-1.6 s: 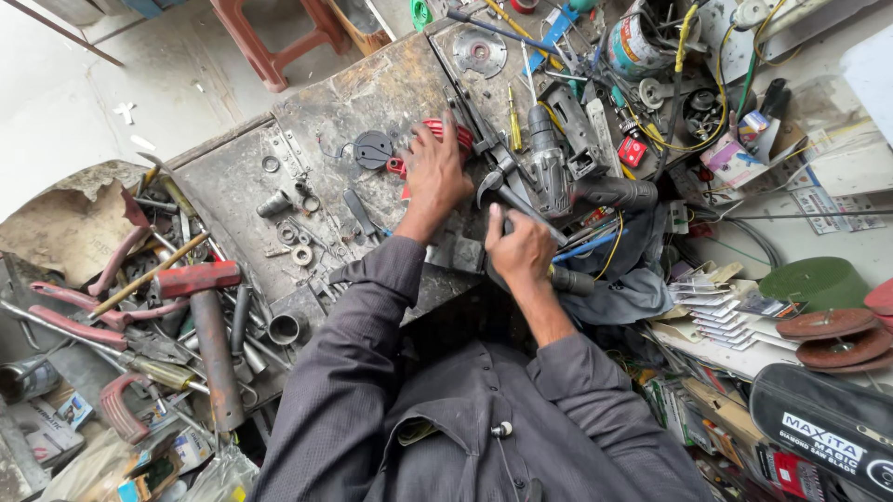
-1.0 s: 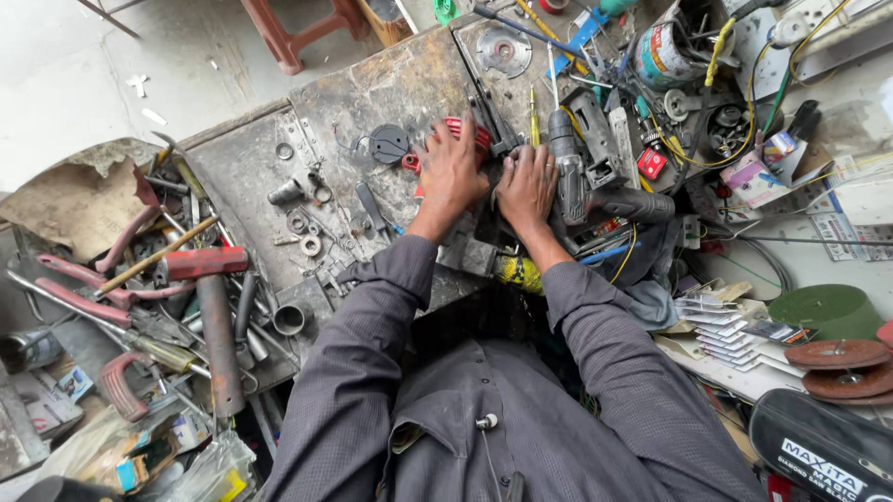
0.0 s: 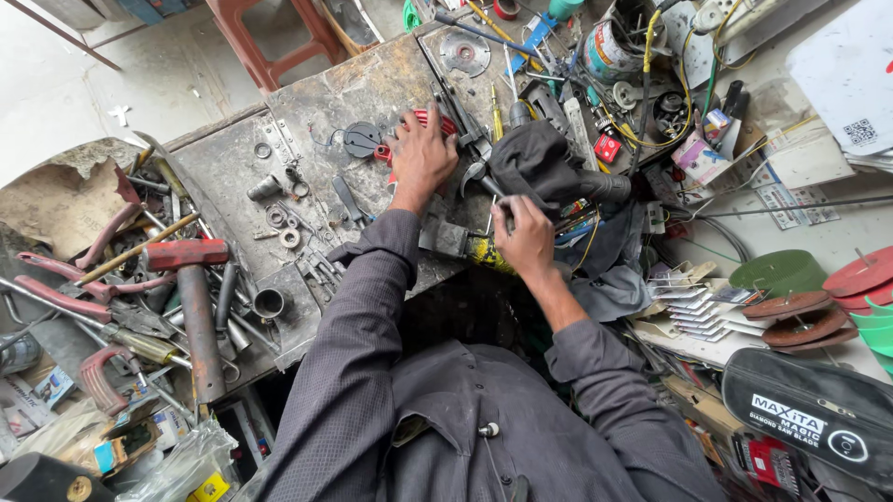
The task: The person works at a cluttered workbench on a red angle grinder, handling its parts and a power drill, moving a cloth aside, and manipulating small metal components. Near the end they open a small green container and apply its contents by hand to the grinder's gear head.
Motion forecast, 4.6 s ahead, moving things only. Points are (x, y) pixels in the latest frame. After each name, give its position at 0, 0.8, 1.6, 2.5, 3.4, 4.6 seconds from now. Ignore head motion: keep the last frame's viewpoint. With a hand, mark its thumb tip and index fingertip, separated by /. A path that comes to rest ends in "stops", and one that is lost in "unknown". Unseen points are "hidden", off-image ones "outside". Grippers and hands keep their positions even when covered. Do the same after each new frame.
dark grey cloth: (536, 163) (536, 163) (536, 163) (536, 163) (484, 267) (466, 231)
thin metal hex key: (491, 215) (489, 242) (477, 239) (487, 246) hidden hidden
left hand: (454, 138)/(427, 101) (451, 139)/(425, 104) (451, 139)/(426, 105) (491, 263)/(463, 230) (464, 231)/(457, 228) (431, 160)/(405, 93)
right hand: (495, 206)/(502, 207) (491, 243)/(496, 238) (490, 252)/(484, 245) (498, 252)/(502, 245) (483, 283)/(503, 272) (453, 195)/(470, 214)

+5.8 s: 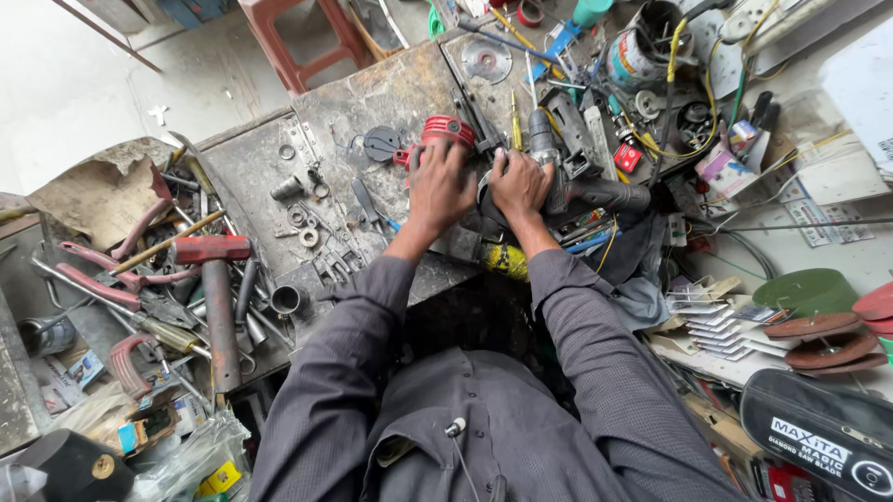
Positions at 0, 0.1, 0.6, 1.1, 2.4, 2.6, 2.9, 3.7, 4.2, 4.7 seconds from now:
dark grey cloth: (491, 206) (499, 203) (563, 150) (567, 174) stops
thin metal hex key: hidden hidden (508, 218) (505, 211) (491, 243) (493, 246) (484, 248) (488, 247) stops
left hand: (471, 178)/(461, 154) (485, 217)/(475, 203) (501, 242)/(481, 237) (487, 244)/(478, 239) (480, 249)/(474, 241) (480, 254)/(473, 244) (479, 257)/(472, 246) (477, 258)/(469, 247) (475, 257)/(467, 246) (487, 258)/(472, 246)
right hand: (500, 148)/(507, 161) (508, 139)/(515, 151) (518, 169)/(548, 154) (487, 216)/(489, 222) (506, 251)/(502, 247) (503, 263)/(497, 254) (498, 265)/(491, 254) (500, 269)/(493, 261) (501, 266)/(492, 255) (494, 258)/(498, 248)

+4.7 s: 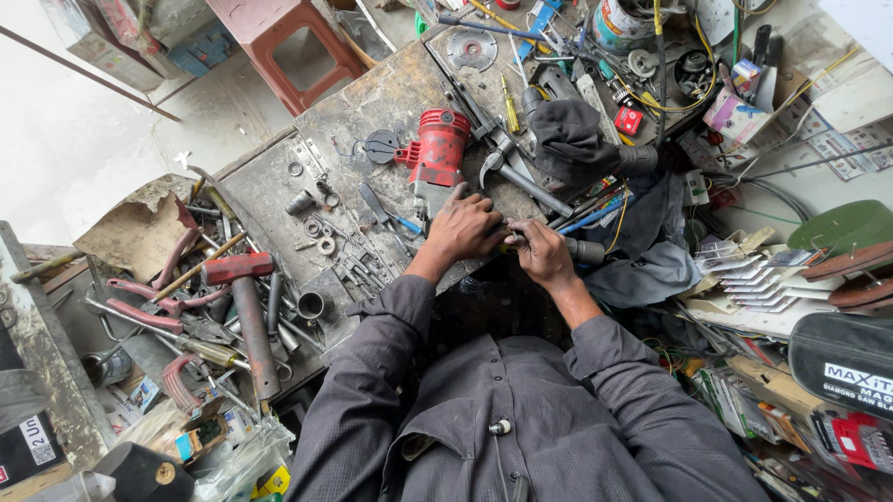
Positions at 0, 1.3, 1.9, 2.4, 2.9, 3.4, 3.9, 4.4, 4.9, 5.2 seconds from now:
dark grey cloth: (572, 141) (499, 238) (495, 233) (489, 228) (488, 185) (514, 133) (554, 119) (561, 129) stops
thin metal hex key: (511, 227) hidden hidden hidden hidden (515, 198) (515, 198) (524, 187) (506, 224) (505, 227)
left hand: (505, 236)/(489, 227) (491, 222)/(492, 219) (475, 147)/(455, 106) (458, 156)/(437, 92) (462, 146)/(439, 90) (476, 160)/(460, 131) (503, 225)/(478, 197) (497, 225)/(474, 202) (491, 240)/(474, 206) (493, 239)/(474, 204)
right hand: (512, 235)/(514, 225) (476, 233)/(500, 221) (478, 204)/(504, 222) (486, 170)/(504, 195) (485, 126)/(497, 140) (537, 60)/(551, 86) (536, 139)/(554, 117) (517, 194)/(524, 204) (516, 226)/(520, 222) (518, 234)/(518, 227)

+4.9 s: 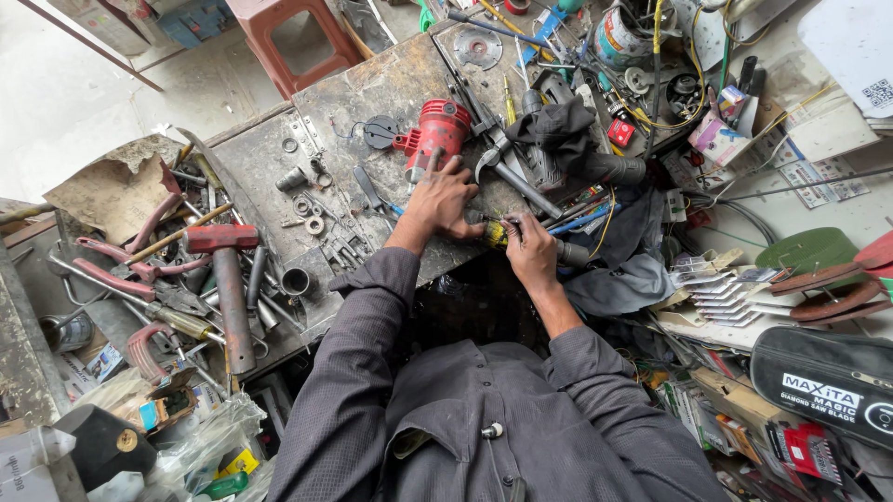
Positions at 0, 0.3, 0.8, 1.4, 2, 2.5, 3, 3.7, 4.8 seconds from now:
dark grey cloth: (554, 131) (554, 131) (554, 131) (554, 131) (538, 121) (494, 208) (494, 202) (488, 145) (536, 125)
thin metal hex key: (495, 218) (494, 220) (491, 218) (500, 221) hidden hidden hidden hidden (505, 195)
left hand: (479, 232)/(465, 198) (481, 232)/(465, 197) (481, 230)/(465, 198) (498, 229)/(471, 202) (498, 222)/(468, 206) (480, 209)/(471, 202) (462, 123)/(449, 83) (458, 140)/(434, 83) (493, 216)/(467, 202)
right hand: (505, 220)/(509, 217) (505, 228)/(507, 222) (505, 227)/(506, 222) (505, 223)/(507, 215) (543, 123)/(550, 106) (480, 192)/(497, 194) (480, 183)/(496, 194) (483, 128)/(500, 135) (506, 138)/(530, 112)

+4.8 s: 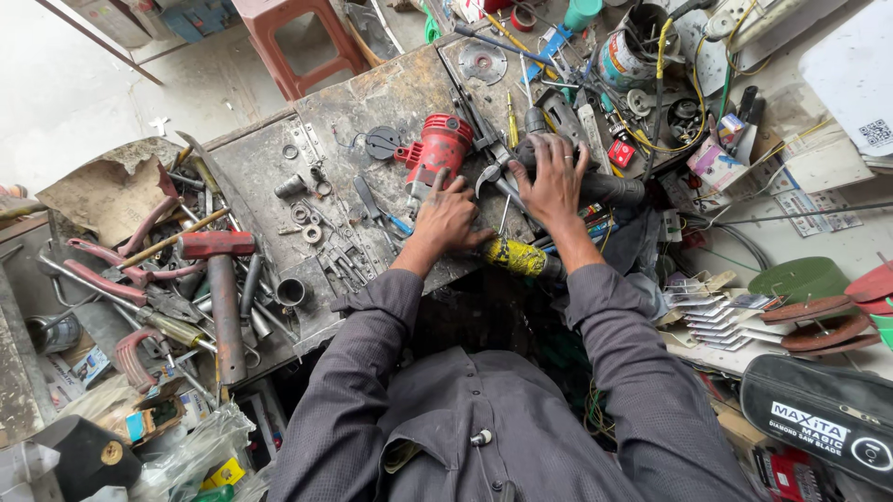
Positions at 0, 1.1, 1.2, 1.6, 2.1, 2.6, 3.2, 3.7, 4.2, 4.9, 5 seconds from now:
dark grey cloth: (537, 151) (524, 188) (524, 188) (524, 188) (524, 188) (524, 188) (516, 179) (550, 232) (489, 246) (491, 232) (493, 225)
thin metal hex key: (504, 216) (530, 230) (518, 237) (498, 248) (496, 246) (497, 247) (505, 240) stops
left hand: (491, 237)/(465, 221) (480, 236)/(471, 223) (481, 234)/(471, 222) (479, 233)/(468, 223) (479, 234)/(466, 226) (488, 252)/(464, 224) (495, 247)/(458, 222) (496, 247)/(456, 223) (472, 230)/(461, 221) (461, 165)/(435, 99) (459, 164)/(434, 100)
right hand: (507, 162)/(532, 137) (514, 235)/(518, 232) (510, 238)/(515, 236) (501, 244)/(504, 239) (508, 251)/(500, 246) (499, 250)/(502, 240) (515, 205)/(531, 174) (557, 231)/(562, 208) (476, 225)/(497, 237) (486, 204)/(494, 217) (490, 195)/(497, 212)

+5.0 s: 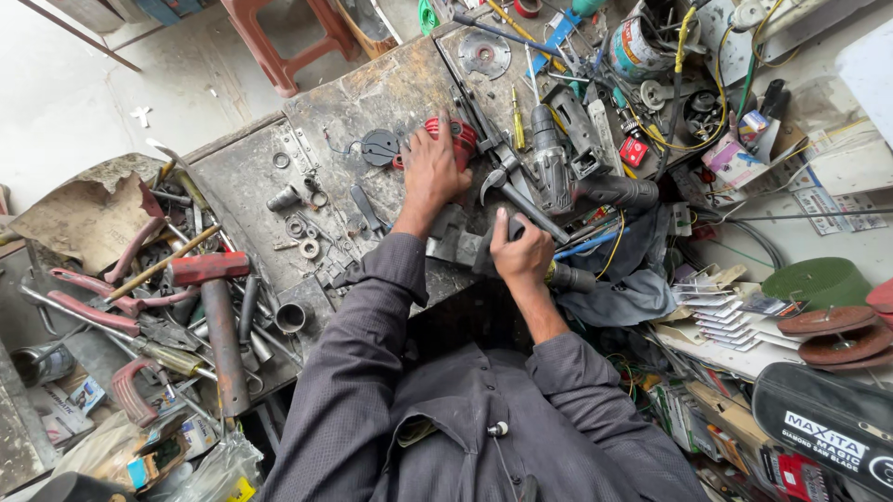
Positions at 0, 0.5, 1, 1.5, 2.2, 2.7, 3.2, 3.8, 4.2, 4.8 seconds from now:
dark grey cloth: (502, 240) (496, 209) (504, 187) (499, 202) (553, 151) (559, 176) stops
thin metal hex key: (526, 296) (526, 296) (526, 296) (526, 296) (526, 296) (533, 255) (529, 258) (519, 305) (515, 302) (512, 297)
left hand: (464, 174)/(436, 106) (464, 175)/(436, 110) (466, 174)/(438, 107) (474, 172)/(454, 127) (507, 254)/(484, 234) (500, 259)/(485, 239) (492, 273)/(489, 243) stops
right hand: (499, 211)/(506, 227) (497, 176)/(515, 185) (496, 172)/(514, 133) (503, 164)/(514, 155) (540, 122)/(574, 120) (511, 230)/(521, 225) (508, 225)/(509, 228) (513, 262)/(519, 259) (519, 275)/(514, 267) (520, 271)/(513, 264)

